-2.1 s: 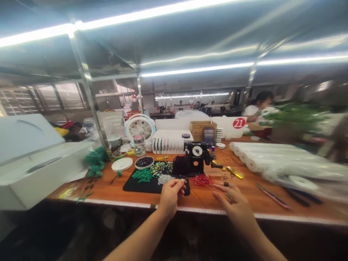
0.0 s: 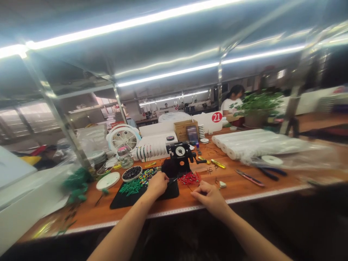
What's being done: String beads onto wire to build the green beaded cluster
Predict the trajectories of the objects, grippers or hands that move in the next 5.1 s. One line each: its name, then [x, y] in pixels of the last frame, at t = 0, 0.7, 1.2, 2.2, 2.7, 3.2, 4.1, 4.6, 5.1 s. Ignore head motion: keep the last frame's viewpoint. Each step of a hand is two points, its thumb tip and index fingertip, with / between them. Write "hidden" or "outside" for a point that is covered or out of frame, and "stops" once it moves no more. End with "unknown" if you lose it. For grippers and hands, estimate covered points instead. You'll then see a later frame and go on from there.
thin dark wire with green beads: [189, 188] [190, 189] [189, 189] [183, 192] [182, 192] [187, 189] [189, 188] [188, 191] [188, 195]
left hand: [167, 181]/[169, 182] [168, 186]/[171, 188] [171, 187]/[175, 189] [180, 188]/[180, 187] [180, 189]/[174, 190] [185, 190]/[182, 190] [186, 190]/[187, 190] [186, 191]/[186, 191] [185, 197]/[188, 199]
right hand: [193, 192]/[195, 199] [193, 192]/[195, 199] [193, 192]/[194, 199] [183, 196]/[186, 201] [183, 196]/[189, 201] [185, 184]/[188, 187] [193, 187]/[189, 192] [193, 194]/[189, 194] [193, 194]/[191, 199]

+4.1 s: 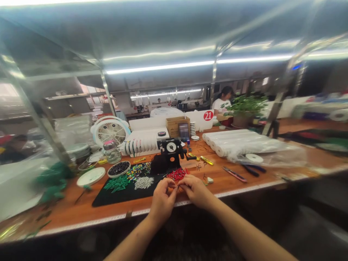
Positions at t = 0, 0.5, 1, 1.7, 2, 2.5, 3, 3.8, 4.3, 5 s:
thin dark wire with green beads: [178, 186] [177, 188] [176, 192] [178, 196] [177, 196] [178, 198] [178, 197] [181, 211] [188, 195] [174, 199]
left hand: [175, 187]/[176, 187] [174, 188]/[175, 189] [173, 194]/[176, 196] [175, 197]/[179, 203] [175, 197]/[177, 202] [176, 200]/[177, 204] [175, 201]/[177, 205] [205, 217]/[204, 221] [187, 205]/[186, 210] [170, 196]/[167, 199]
right hand: [182, 185]/[178, 189] [182, 191]/[178, 191] [182, 191]/[180, 196] [184, 194]/[182, 200] [185, 195]/[181, 195] [181, 197]/[179, 203] [185, 193]/[182, 197] [176, 199]/[175, 195] [195, 201]/[194, 204] [179, 209]/[178, 211]

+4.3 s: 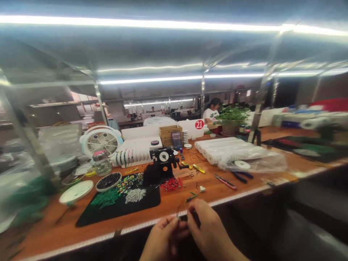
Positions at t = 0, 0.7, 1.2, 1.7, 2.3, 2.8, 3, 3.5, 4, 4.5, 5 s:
thin dark wire with green beads: [181, 207] [167, 212] [164, 207] [159, 196] [159, 188] [157, 196] [155, 195] [154, 198] [151, 194] stops
left hand: [180, 218]/[180, 224] [163, 209]/[160, 213] [162, 209]/[158, 213] [159, 202]/[159, 206] [156, 195]/[159, 198] [157, 199]/[155, 201] [155, 198]/[158, 202] [153, 196]/[153, 201] [152, 198]/[155, 201] [150, 196]/[149, 201] [150, 204]/[154, 206]
right hand: [189, 213]/[187, 216] [173, 223]/[172, 225] [169, 206]/[166, 209] [164, 197]/[160, 200] [161, 180]/[160, 183] [160, 201]/[156, 205] [159, 191]/[155, 195] [156, 194]/[158, 195] [155, 191]/[152, 196] [151, 195]/[155, 195] [154, 195]/[150, 196]

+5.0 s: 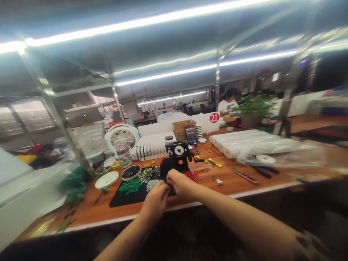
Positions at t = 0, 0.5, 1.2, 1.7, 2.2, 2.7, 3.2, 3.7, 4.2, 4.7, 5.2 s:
thin dark wire with green beads: [169, 184] [168, 188] [168, 181] [168, 185] [169, 180] [169, 184] [179, 182] [178, 185] stops
left hand: [169, 190]/[172, 193] [167, 186]/[167, 189] [168, 188]/[170, 190] [169, 188]/[172, 191] [169, 186]/[170, 189] [169, 187]/[172, 191] [178, 184]/[179, 184] [177, 185]/[176, 187] [179, 187]/[179, 189] stops
right hand: [171, 183]/[168, 184] [170, 189]/[172, 191] [170, 180]/[169, 180] [173, 188]/[167, 189] [171, 178]/[169, 179] [175, 189]/[169, 191] [180, 176]/[181, 180] [183, 175]/[183, 178] [178, 182]/[180, 185] [180, 188]/[183, 188] [181, 188]/[183, 187]

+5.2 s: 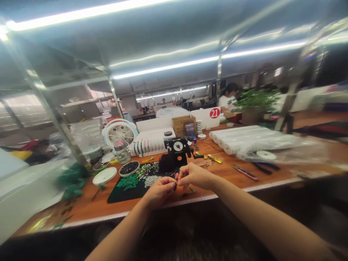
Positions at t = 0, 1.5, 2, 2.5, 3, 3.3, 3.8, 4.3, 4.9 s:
right hand: [179, 185]/[180, 184] [179, 184]/[181, 187] [179, 178]/[179, 181] [178, 182]/[179, 183] [177, 180]/[179, 184] [177, 183]/[181, 183] [178, 186]/[181, 185] stops

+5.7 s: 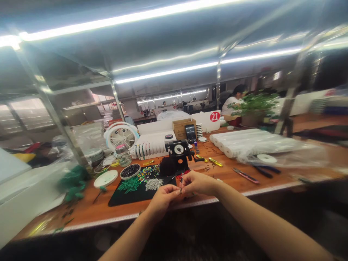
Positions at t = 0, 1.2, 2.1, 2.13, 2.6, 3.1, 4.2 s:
thin dark wire with green beads: [181, 189] [179, 190] [176, 182] [176, 182] [175, 198] [175, 201] [174, 205]
left hand: [182, 191]/[181, 194] [185, 194]/[181, 197] [179, 187]/[176, 191] [179, 187]/[176, 191] [178, 201]/[172, 205] [177, 204]/[173, 205] [176, 214]/[173, 213]
right hand: [183, 194]/[184, 193] [183, 191]/[182, 191] [176, 182]/[179, 186] [176, 182]/[179, 186] [174, 195]/[178, 199] [174, 200]/[179, 202] [175, 203]/[173, 203]

